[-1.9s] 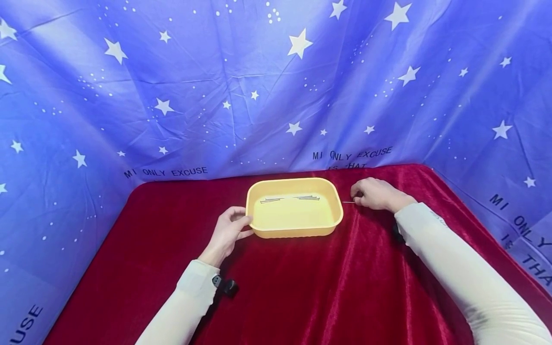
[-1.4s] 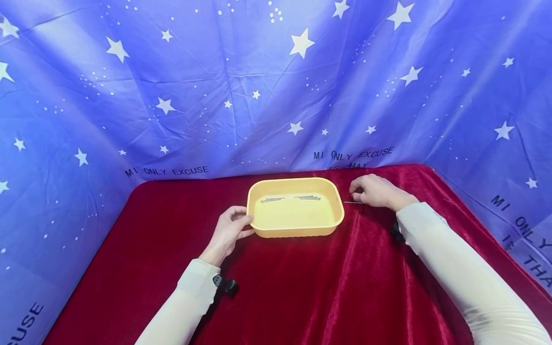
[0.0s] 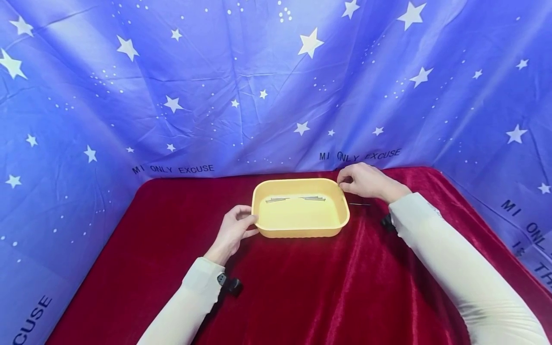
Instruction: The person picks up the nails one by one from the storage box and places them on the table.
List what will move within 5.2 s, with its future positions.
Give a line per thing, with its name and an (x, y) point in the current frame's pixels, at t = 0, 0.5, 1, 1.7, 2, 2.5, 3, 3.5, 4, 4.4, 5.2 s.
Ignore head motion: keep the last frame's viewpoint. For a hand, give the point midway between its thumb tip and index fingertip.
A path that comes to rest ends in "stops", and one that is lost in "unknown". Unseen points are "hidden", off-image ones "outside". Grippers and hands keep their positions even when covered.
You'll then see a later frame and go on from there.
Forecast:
right hand: (347, 186) (335, 179) (324, 176) (307, 174) (299, 177) (290, 184) (289, 194) (286, 199) (285, 202) (289, 201) (290, 204)

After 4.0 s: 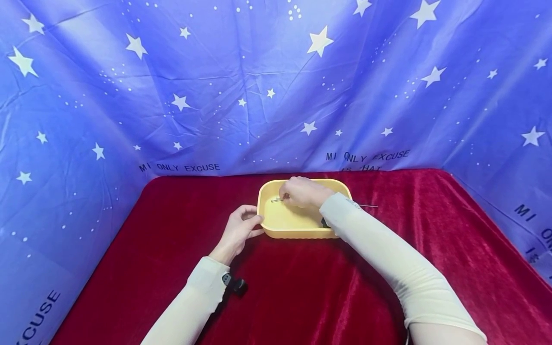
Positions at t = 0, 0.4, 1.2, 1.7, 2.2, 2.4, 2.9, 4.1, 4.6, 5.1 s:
thin metal nail: hidden hidden hidden hidden hidden (278, 202) (279, 202) (290, 190) (299, 188) (308, 189)
right hand: (291, 202) (296, 202) (296, 205) (294, 205) (296, 205) (296, 206) (295, 206) (307, 192) (315, 190) (326, 190)

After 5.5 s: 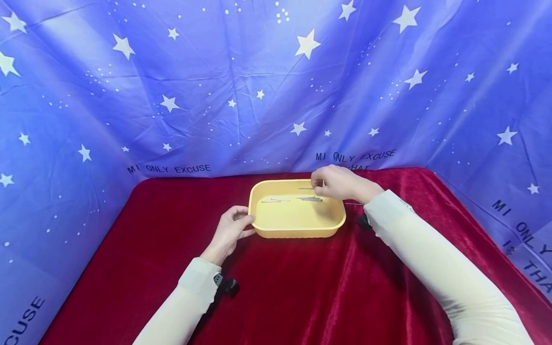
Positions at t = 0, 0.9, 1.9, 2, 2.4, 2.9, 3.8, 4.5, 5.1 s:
thin metal nail: (308, 189) (334, 193) (355, 202) (355, 204) (357, 208) stops
right hand: (325, 190) (351, 195) (371, 206) (371, 207) (372, 210) (371, 211) (372, 211) (367, 208) (362, 201)

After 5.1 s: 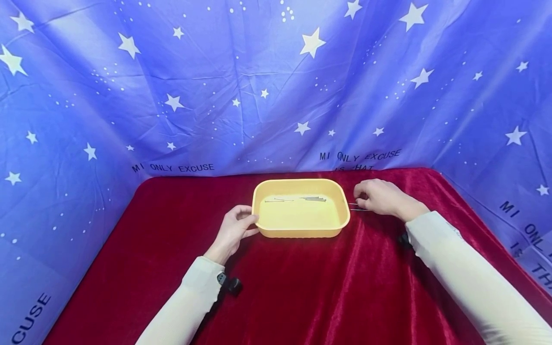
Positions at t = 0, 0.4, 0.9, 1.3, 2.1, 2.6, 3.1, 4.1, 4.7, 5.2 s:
right hand: (366, 202) (362, 199) (351, 194) (343, 188) (322, 184) (311, 184) (301, 185) (294, 195) stops

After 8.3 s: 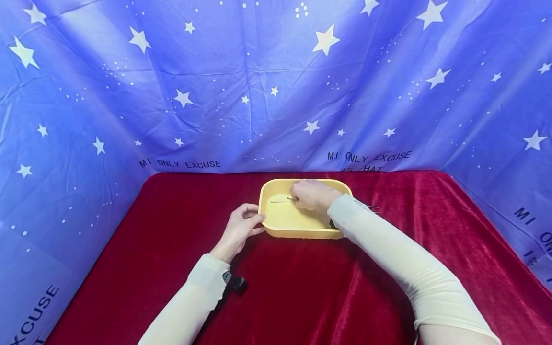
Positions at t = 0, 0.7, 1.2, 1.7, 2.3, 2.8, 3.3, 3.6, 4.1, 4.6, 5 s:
thin metal nail: (294, 198) (293, 199) (292, 194) (298, 190) (308, 185) (320, 186) (333, 191) (342, 194) (354, 200) (366, 208) (368, 214)
right hand: (307, 201) (304, 203) (304, 197) (311, 192) (322, 188) (334, 190) (347, 194) (357, 198) (366, 205) (379, 212) (382, 218)

